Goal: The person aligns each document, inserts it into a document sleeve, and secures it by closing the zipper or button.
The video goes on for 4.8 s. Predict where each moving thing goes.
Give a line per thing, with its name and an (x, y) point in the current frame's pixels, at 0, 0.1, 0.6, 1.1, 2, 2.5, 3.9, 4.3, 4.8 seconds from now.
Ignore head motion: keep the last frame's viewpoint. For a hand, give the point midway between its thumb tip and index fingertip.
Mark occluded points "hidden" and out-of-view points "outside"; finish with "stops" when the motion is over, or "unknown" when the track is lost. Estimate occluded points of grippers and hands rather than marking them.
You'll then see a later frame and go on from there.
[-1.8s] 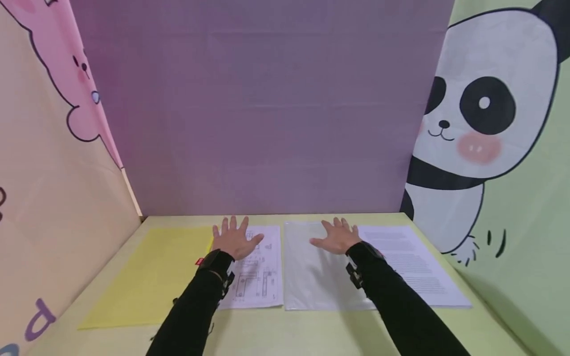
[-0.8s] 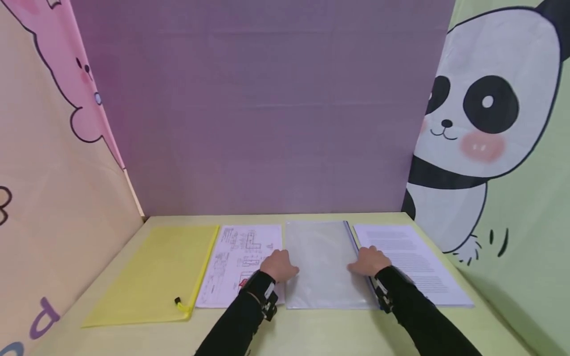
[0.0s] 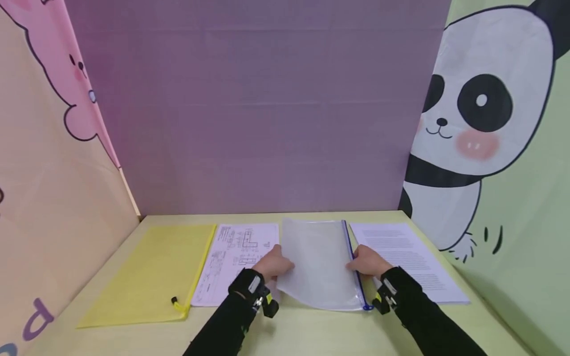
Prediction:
clear document sleeve with blue zipper: (317, 263) (314, 261) (291, 262) (287, 260) stops
left hand: (289, 260) (288, 257) (260, 257) (283, 274) (284, 289) (281, 294) unknown
right hand: (353, 265) (348, 263) (323, 269) (298, 287) (284, 329) (289, 323) (292, 322) (293, 320) (296, 315)

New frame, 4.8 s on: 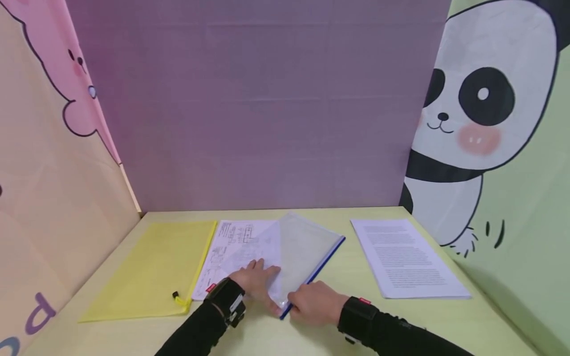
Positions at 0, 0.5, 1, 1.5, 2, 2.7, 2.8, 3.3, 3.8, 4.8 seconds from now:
right hand: (297, 310) (298, 311) (299, 309) (300, 307) (303, 304) (309, 294) (309, 294) (309, 295) (300, 303) (302, 299)

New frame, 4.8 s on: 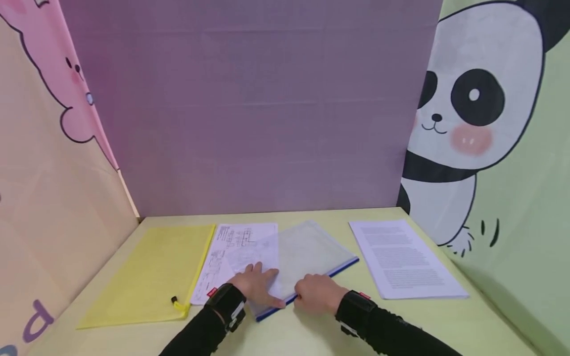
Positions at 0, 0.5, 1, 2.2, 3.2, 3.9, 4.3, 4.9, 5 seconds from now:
right hand: (301, 301) (307, 298) (309, 297) (315, 292) (317, 291) (326, 286) (330, 283) stops

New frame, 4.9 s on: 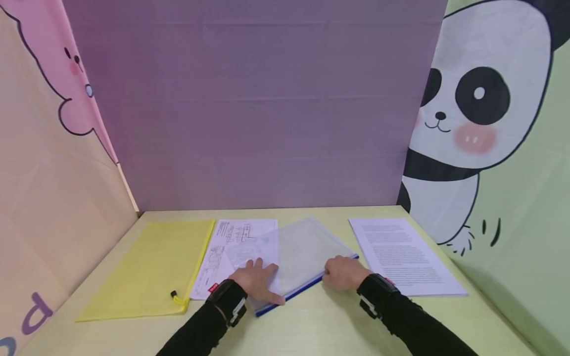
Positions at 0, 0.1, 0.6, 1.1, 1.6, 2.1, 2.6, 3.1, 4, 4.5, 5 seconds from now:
right hand: (331, 279) (332, 279) (339, 274) (339, 273) (344, 270) (352, 265) (358, 263) (361, 262) (376, 253) (421, 252) (425, 265)

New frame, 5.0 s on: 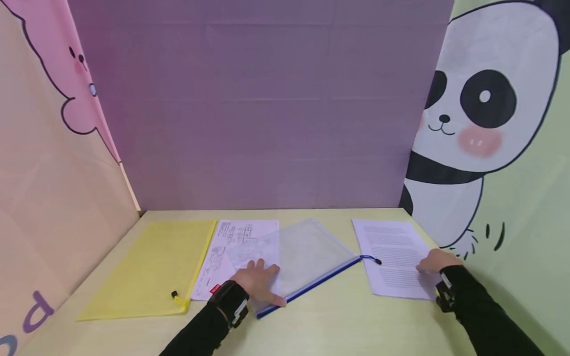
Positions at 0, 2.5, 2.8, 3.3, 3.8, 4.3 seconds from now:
clear document sleeve with blue zipper: (289, 260) (290, 261) (290, 261) (288, 260) (282, 261) (274, 262)
printed text document: (399, 256) (397, 240) (392, 225) (387, 222) (381, 208) (374, 215)
right hand: (427, 268) (423, 237) (417, 229) (413, 220) (405, 218) (399, 225)

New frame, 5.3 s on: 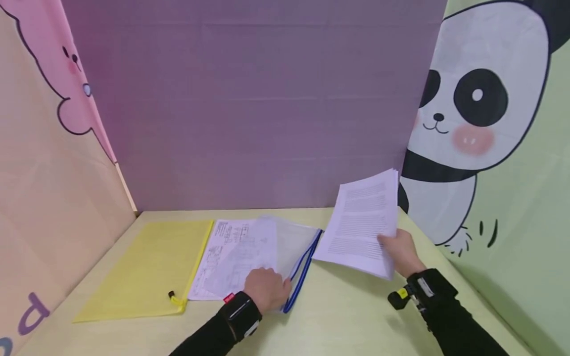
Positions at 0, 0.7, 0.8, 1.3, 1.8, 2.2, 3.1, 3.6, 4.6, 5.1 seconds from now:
printed text document: (362, 224) (337, 252) (336, 252) (329, 260) (322, 262) (318, 263) (303, 262) (299, 264) (293, 263) (284, 262)
left hand: (282, 286) (285, 283) (286, 282) (286, 279) (280, 282) (286, 278) (292, 279) stops
right hand: (383, 235) (354, 255) (353, 257) (347, 264) (343, 266) (340, 267) (326, 267) (323, 268) (330, 271) (319, 272)

